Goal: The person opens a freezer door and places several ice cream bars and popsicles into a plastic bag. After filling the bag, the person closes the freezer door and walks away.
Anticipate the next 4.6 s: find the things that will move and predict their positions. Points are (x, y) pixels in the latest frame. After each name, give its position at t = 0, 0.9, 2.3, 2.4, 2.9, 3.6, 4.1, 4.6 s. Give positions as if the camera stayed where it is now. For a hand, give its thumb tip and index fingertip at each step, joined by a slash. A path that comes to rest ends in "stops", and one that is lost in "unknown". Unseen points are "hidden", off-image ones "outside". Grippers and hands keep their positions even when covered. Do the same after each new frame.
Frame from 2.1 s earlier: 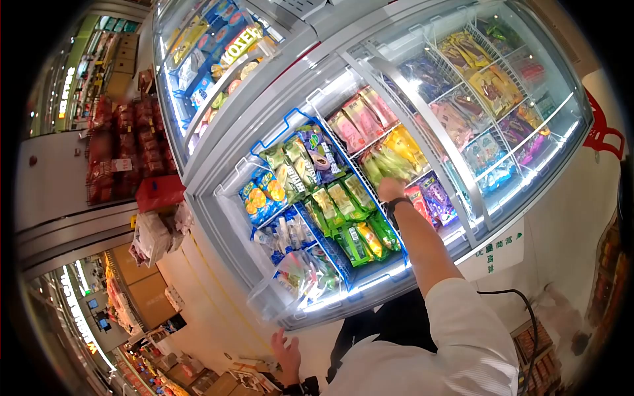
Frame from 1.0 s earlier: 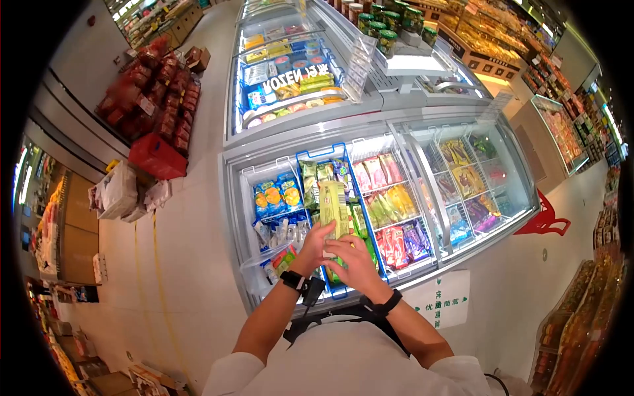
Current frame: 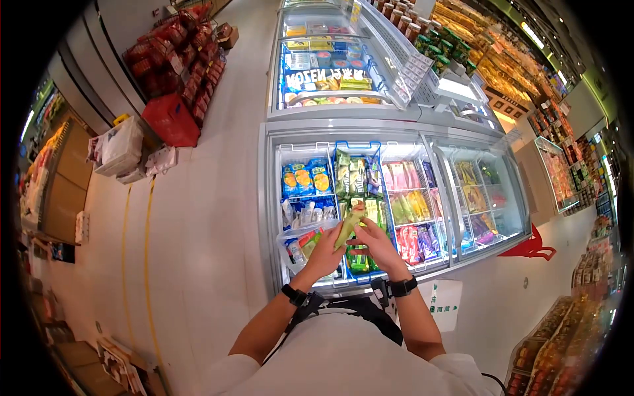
light green ice cream packet: (349, 227) (305, 253) (311, 249) (313, 261) hidden hidden hidden hidden
clear plastic bag of ice creams: (302, 247) (313, 248) (312, 254) (314, 255) (307, 258) (308, 260) (312, 257) (356, 265)
left hand: (345, 247)/(342, 222) (295, 272)/(291, 254) (288, 270)/(289, 259) (288, 266)/(288, 253) (300, 260)/(292, 238) (303, 258)/(307, 256) (318, 252)/(324, 248) (356, 274)/(361, 254)
right hand: (357, 229)/(355, 222) (318, 244)/(320, 242) (334, 242)/(337, 241) (340, 238)/(341, 236) (323, 257)/(317, 258) (320, 270)/(316, 242) (317, 250)/(316, 238) (371, 262)/(375, 251)

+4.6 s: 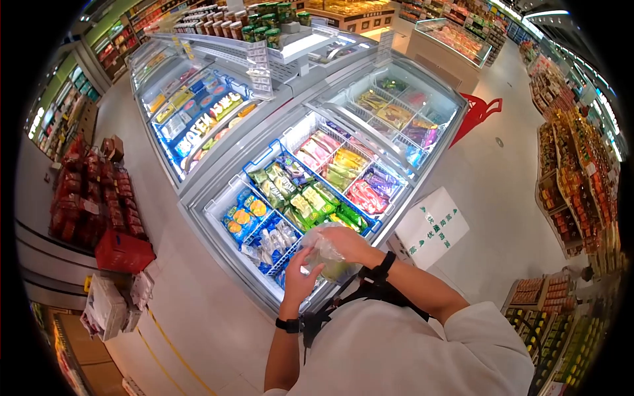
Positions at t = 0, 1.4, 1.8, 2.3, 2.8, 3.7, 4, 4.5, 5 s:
clear plastic bag of ice creams: (328, 253) (453, 161) (453, 162) (450, 176) (415, 208) (373, 250) (374, 248) (385, 253) (469, 275)
sliding glass freezer door: (390, 116) (400, 117) (392, 113) (378, 129) (350, 161) (304, 208) (306, 202) (313, 197) (313, 197)
left hand: (321, 267)/(311, 248) (395, 151)/(394, 141) (395, 154)/(393, 146) (379, 176)/(372, 169) (335, 223)/(327, 219) (272, 287)/(266, 283) (275, 289)/(271, 282) (370, 267)/(367, 246) (458, 278)/(461, 258)
right hand: (325, 247)/(321, 236) (462, 160)/(460, 160) (465, 163)/(463, 161) (465, 165)/(464, 171) (434, 187)/(435, 195) (384, 223)/(388, 228) (382, 231)/(381, 227) (386, 246)/(381, 236) (476, 272)/(476, 266)

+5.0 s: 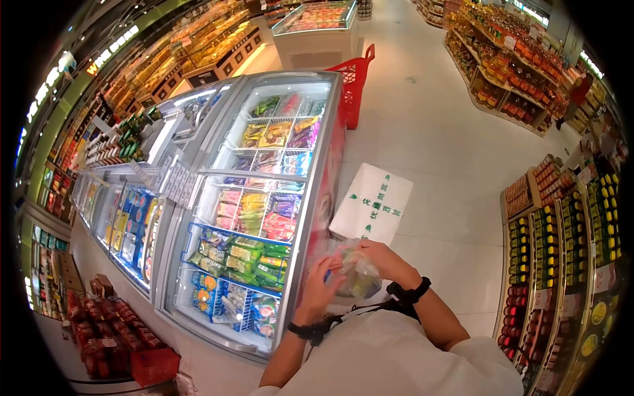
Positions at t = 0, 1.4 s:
clear plastic bag of ice creams: (353, 270) (469, 129)
left hand: (344, 278)/(335, 258) (420, 132)/(418, 129)
right hand: (359, 264)/(354, 258) (484, 125)/(484, 128)

